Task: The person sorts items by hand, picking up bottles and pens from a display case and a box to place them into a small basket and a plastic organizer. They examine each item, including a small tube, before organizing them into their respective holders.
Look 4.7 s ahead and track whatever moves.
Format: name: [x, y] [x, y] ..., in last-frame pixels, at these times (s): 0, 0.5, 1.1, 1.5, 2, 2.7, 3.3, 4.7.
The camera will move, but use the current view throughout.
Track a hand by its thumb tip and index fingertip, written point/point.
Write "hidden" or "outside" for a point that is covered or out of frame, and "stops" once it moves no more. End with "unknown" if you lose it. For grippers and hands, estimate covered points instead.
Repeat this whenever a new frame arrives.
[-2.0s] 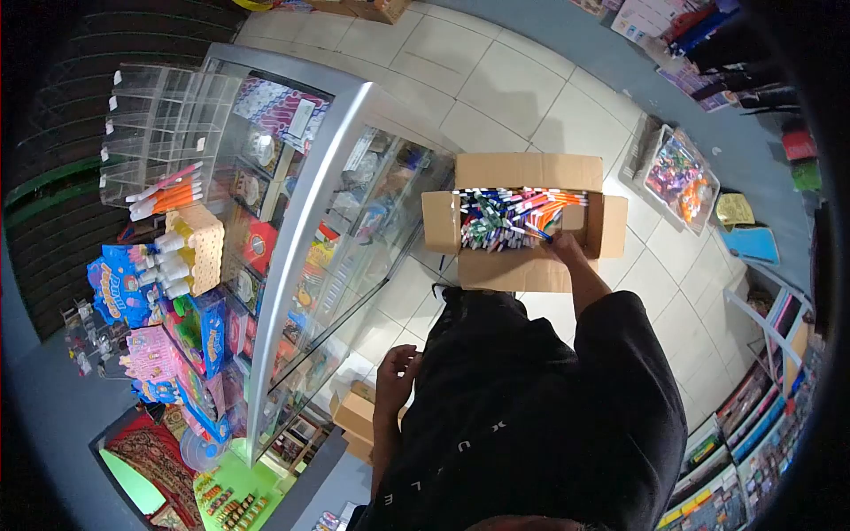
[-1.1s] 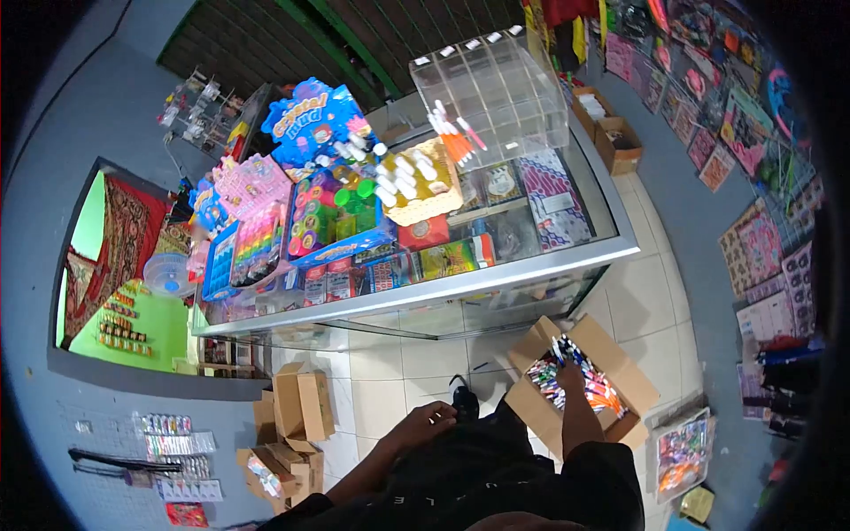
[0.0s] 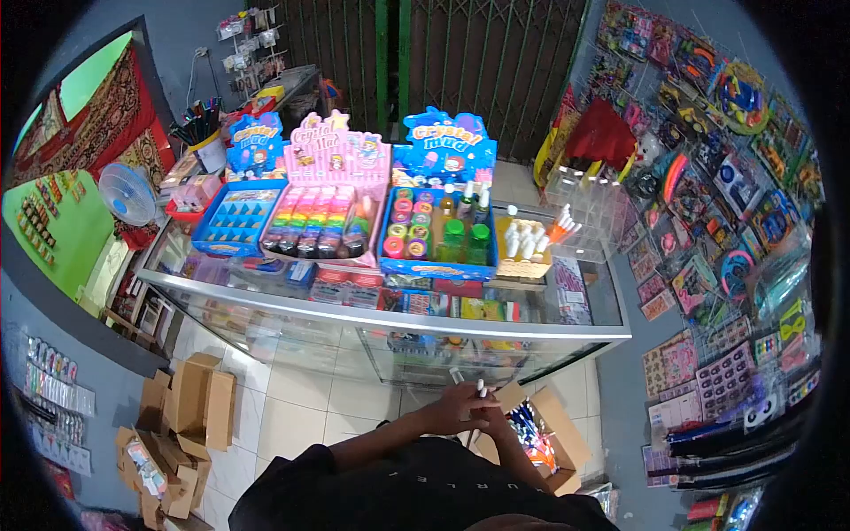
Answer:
blue marker with white cap: [481, 393] [384, 367] [384, 347] [425, 354] [407, 365] [382, 379] [373, 392] [430, 340]
brown marker with white cap: [485, 396] [374, 366] [376, 345] hidden hidden [378, 366] [368, 380] [424, 327]
small pale green bottle with white cap: hidden [396, 387] [425, 359] [449, 337] [481, 320] [533, 210] [522, 221] [527, 220]
left hand: [484, 425]/[497, 403] [386, 375]/[395, 361] [384, 366]/[395, 350] [447, 360]/[429, 363] [469, 343]/[467, 347] [406, 374]/[408, 369] [395, 386]/[398, 383] [438, 343]/[454, 342]
right hand: [465, 409]/[464, 397] [383, 394]/[386, 376] [422, 376]/[434, 359] [453, 334]/[463, 316] [510, 294]/[501, 292] [538, 201]/[537, 191] [527, 211]/[528, 212] [479, 318]/[474, 303]

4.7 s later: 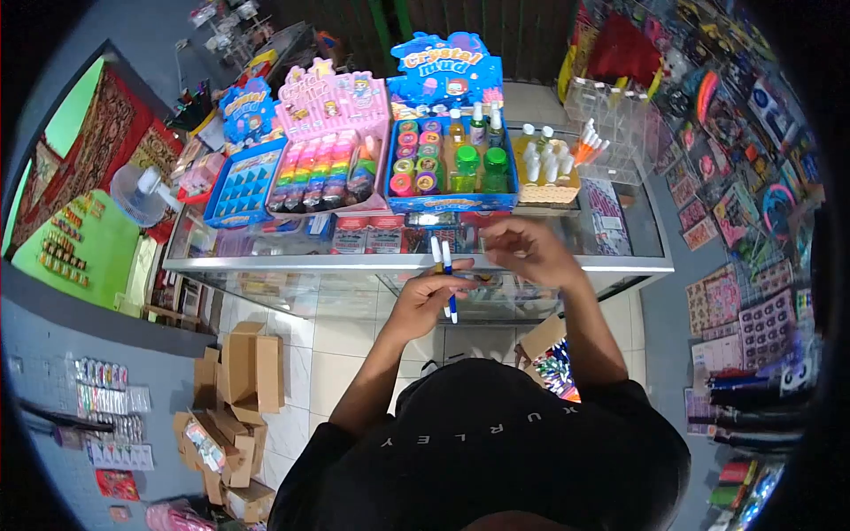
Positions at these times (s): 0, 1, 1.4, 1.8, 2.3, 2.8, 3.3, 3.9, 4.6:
blue marker with white cap: [449, 281] [597, 228] [636, 151] [612, 156] stops
brown marker with white cap: [438, 269] [476, 314] [455, 350] [466, 305] [513, 284] [665, 162] [595, 100] [586, 115] [586, 115]
left hand: [453, 286]/[470, 284] [488, 331]/[503, 329] [472, 334]/[488, 326] [471, 306]/[490, 298] [485, 326]/[502, 327] [474, 337]/[481, 331] [460, 341]/[465, 332] [454, 345]/[460, 338] [482, 353]/[489, 348]
right hand: [494, 255]/[486, 239] [639, 227]/[645, 225] [656, 148]/[665, 150] [610, 189]/[615, 180] [524, 274]/[517, 273] [682, 167]/[671, 163] [596, 93]/[602, 93] [511, 280]/[506, 273] [511, 372]/[513, 369]

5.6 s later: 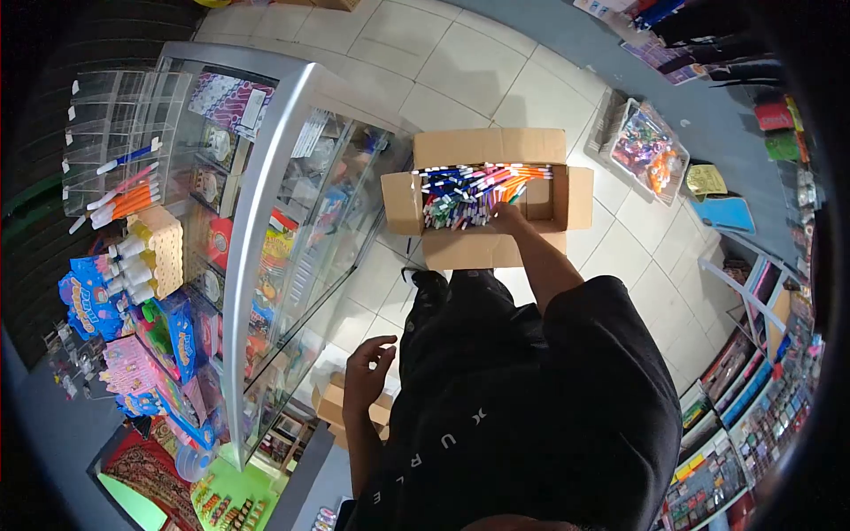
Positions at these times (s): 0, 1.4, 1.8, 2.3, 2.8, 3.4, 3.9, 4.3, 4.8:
left hand: [393, 349]/[392, 339] [399, 354]/[397, 344] [398, 355]/[396, 344] [392, 360]/[390, 350] [394, 363]/[392, 353] [396, 356]/[395, 347] [389, 362]/[388, 352] [363, 367]/[362, 356] [313, 365]/[310, 343]
right hand: [488, 219]/[490, 216] [506, 224]/[508, 220] [494, 206]/[499, 210] [454, 203]/[442, 191] [446, 197]/[444, 195] [456, 198]/[456, 195] [453, 201]/[454, 200] [450, 228]/[456, 214] [356, 345]/[367, 319]

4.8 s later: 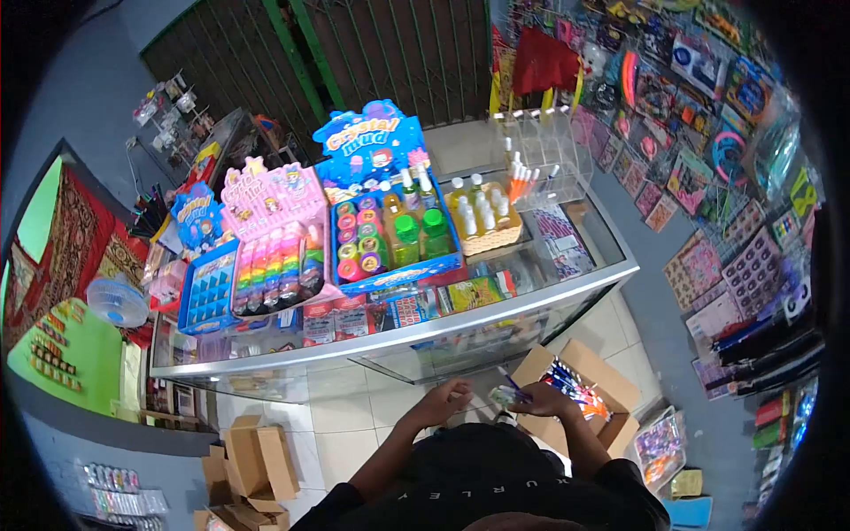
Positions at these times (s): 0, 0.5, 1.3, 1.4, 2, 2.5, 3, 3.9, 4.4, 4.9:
small pale green bottle with white cap: [503, 396] [420, 416] [376, 366] [388, 360] [428, 367] [490, 163] [494, 182] stops
purple marker with white cap: [519, 393] [431, 410] [415, 386] [410, 395] [455, 343] [477, 143] [472, 161] [479, 184] [487, 282] [552, 249]
blue marker with white cap: [510, 381] [414, 393] [394, 370] [392, 380] [398, 390] [401, 397] [399, 412] [398, 407] [416, 371] [433, 374]
left hand: [468, 398]/[469, 384] [421, 433]/[429, 406] [366, 373]/[395, 358] [378, 373]/[403, 357] [440, 379]/[427, 354] [428, 401]/[425, 383] [424, 411]/[419, 396] [407, 404]/[410, 388] [428, 371]/[439, 363] [447, 375]/[455, 368]
right hand: [512, 409]/[522, 402] [432, 428]/[442, 414] [413, 399]/[414, 394] [411, 407]/[412, 398] [446, 355]/[447, 341] [486, 146]/[490, 142] [486, 164]/[486, 163] [480, 168]/[470, 171] [485, 258]/[479, 267] [567, 238]/[568, 227]

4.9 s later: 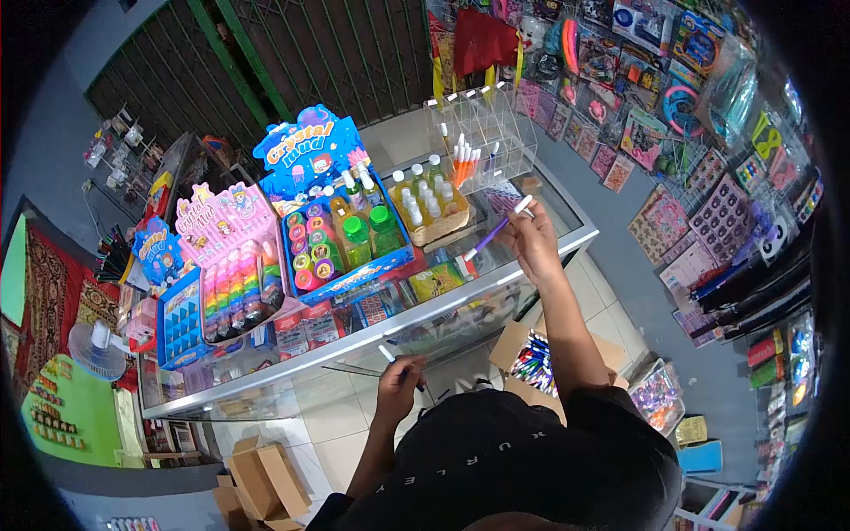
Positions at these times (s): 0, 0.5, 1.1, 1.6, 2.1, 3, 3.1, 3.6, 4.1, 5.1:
purple marker with white cap: [498, 228] [516, 172] [531, 142] [513, 150] stops
blue marker with white cap: [402, 369] [392, 375] [391, 384] [393, 381] [411, 335] [528, 154] [519, 147] [504, 156] stops
left hand: [417, 368]/[423, 360] [406, 374]/[411, 367] [401, 379]/[406, 372] [406, 380]/[409, 371] [407, 358]/[426, 355] [432, 393]/[438, 386] [431, 395]/[436, 387] [420, 404]/[423, 395] [417, 406]/[422, 398] [492, 396]/[496, 389]
right hand: [513, 214]/[513, 203] [544, 166]/[558, 159] [550, 144]/[557, 143] [523, 154]/[524, 150] [418, 326]/[415, 315] [548, 155]/[555, 157] [535, 144]/[542, 146] [481, 223]/[480, 224] [412, 386]/[412, 380] [520, 382]/[519, 382]

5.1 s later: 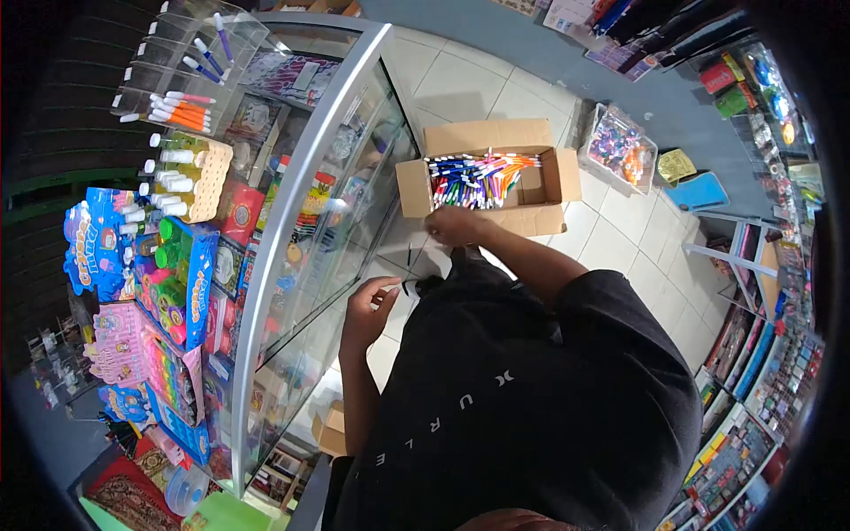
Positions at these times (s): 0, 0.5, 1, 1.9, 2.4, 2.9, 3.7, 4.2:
bunch of dark markers with white caps: hidden hidden hidden [453, 177] [470, 189] [481, 182] [477, 180] [467, 172]
left hand: [396, 292]/[397, 281] [405, 283]/[403, 278] [408, 341]/[406, 339] [433, 367]/[432, 369] [434, 361]/[430, 364] [432, 362]/[432, 365] [427, 362]/[428, 359] [402, 328]/[398, 324]
right hand: [436, 235]/[435, 234] [496, 219]/[500, 218] [473, 189]/[474, 191] [467, 187]/[464, 188] [488, 195]/[482, 190] [496, 197]/[497, 192] [484, 189]/[493, 194] [477, 186]/[492, 195]

